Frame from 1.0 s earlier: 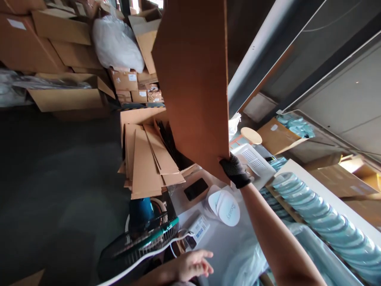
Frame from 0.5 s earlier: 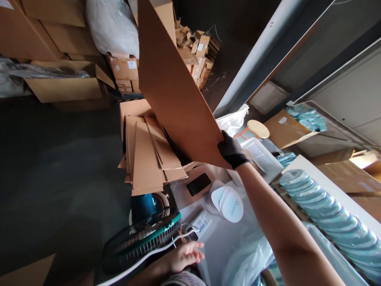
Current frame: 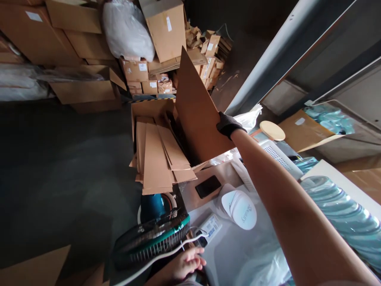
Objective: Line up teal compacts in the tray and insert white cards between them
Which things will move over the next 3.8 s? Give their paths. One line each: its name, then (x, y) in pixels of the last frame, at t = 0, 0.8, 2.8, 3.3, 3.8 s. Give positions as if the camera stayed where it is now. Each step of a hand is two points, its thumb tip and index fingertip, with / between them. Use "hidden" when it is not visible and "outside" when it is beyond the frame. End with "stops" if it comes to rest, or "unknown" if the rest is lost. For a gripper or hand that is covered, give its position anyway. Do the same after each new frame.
large cardboard sheet: (199, 115) (200, 137) hidden hidden hidden
long cardboard divider strip: outside outside outside (212, 180) (208, 185)
left hand: (198, 262)/(207, 251) (221, 283)/(226, 276) (291, 263)/(278, 243) (228, 234)/(226, 224) outside
right hand: (217, 126)/(216, 114) (232, 210)/(227, 199) unknown

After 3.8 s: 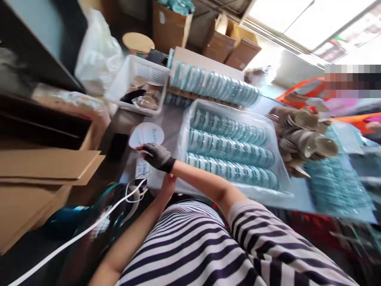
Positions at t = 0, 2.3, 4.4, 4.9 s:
row of teal compacts: (231, 172) (231, 172) (229, 201) (237, 178)
left hand: (183, 171)/(181, 167) (254, 179)/(268, 178) (189, 190)/(181, 186) (190, 187)/(184, 181)
right hand: (144, 153)/(138, 148) (225, 185)/(218, 189) unknown

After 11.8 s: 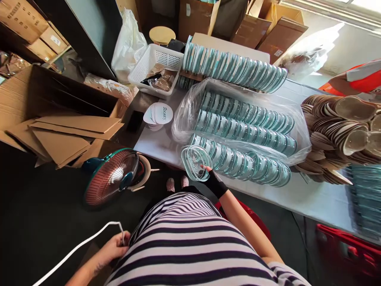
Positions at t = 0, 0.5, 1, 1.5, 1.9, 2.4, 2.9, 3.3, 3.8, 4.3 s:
row of teal compacts: (240, 163) (240, 163) (240, 163) (240, 163) (240, 160) (230, 164) (234, 164) (231, 161) (234, 164) (249, 162)
clear teal compact: (196, 163) (191, 166) (189, 161) (175, 147) (187, 145) (185, 152) stops
right hand: (205, 166)/(200, 168) (202, 169)/(202, 163) (198, 167)/(203, 159) (176, 166)/(179, 152) (230, 165)/(230, 157) (282, 172)/(286, 173) (281, 167)/(283, 169) (260, 164)/(261, 160) (263, 168)/(262, 165) (200, 147)/(200, 146)

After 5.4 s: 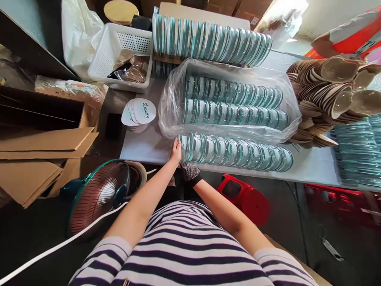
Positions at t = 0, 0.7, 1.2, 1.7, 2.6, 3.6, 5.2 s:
row of teal compacts: (236, 153) (243, 150) (242, 154) (243, 151) (242, 154) (243, 155) (250, 155)
left hand: (179, 142)/(177, 138) (192, 147)/(194, 141) (192, 146)/(193, 140) (207, 156)/(207, 144) (208, 156)/(209, 142) (220, 159)/(221, 145) (240, 158)/(239, 147)
right hand: (182, 168)/(181, 166) (197, 139)/(197, 138) (196, 167)/(194, 168) (209, 142)/(209, 137) (219, 159)/(217, 158) (225, 160)/(221, 159) (243, 144)/(240, 146)

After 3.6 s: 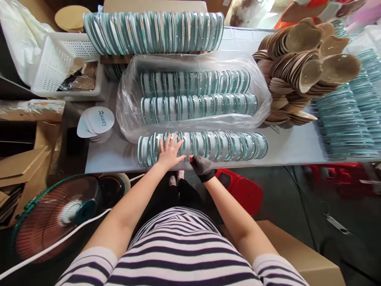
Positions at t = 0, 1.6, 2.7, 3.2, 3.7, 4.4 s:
left hand: (185, 155)/(184, 140) (208, 150)/(207, 138) (221, 149)/(219, 138) (221, 151)/(220, 138) (234, 151)/(233, 139) (241, 152)/(241, 138)
right hand: (191, 155)/(191, 154) (208, 135)/(207, 137) (224, 141)/(221, 140) (223, 161)/(220, 158) (232, 136)/(230, 134) (252, 140)/(247, 139)

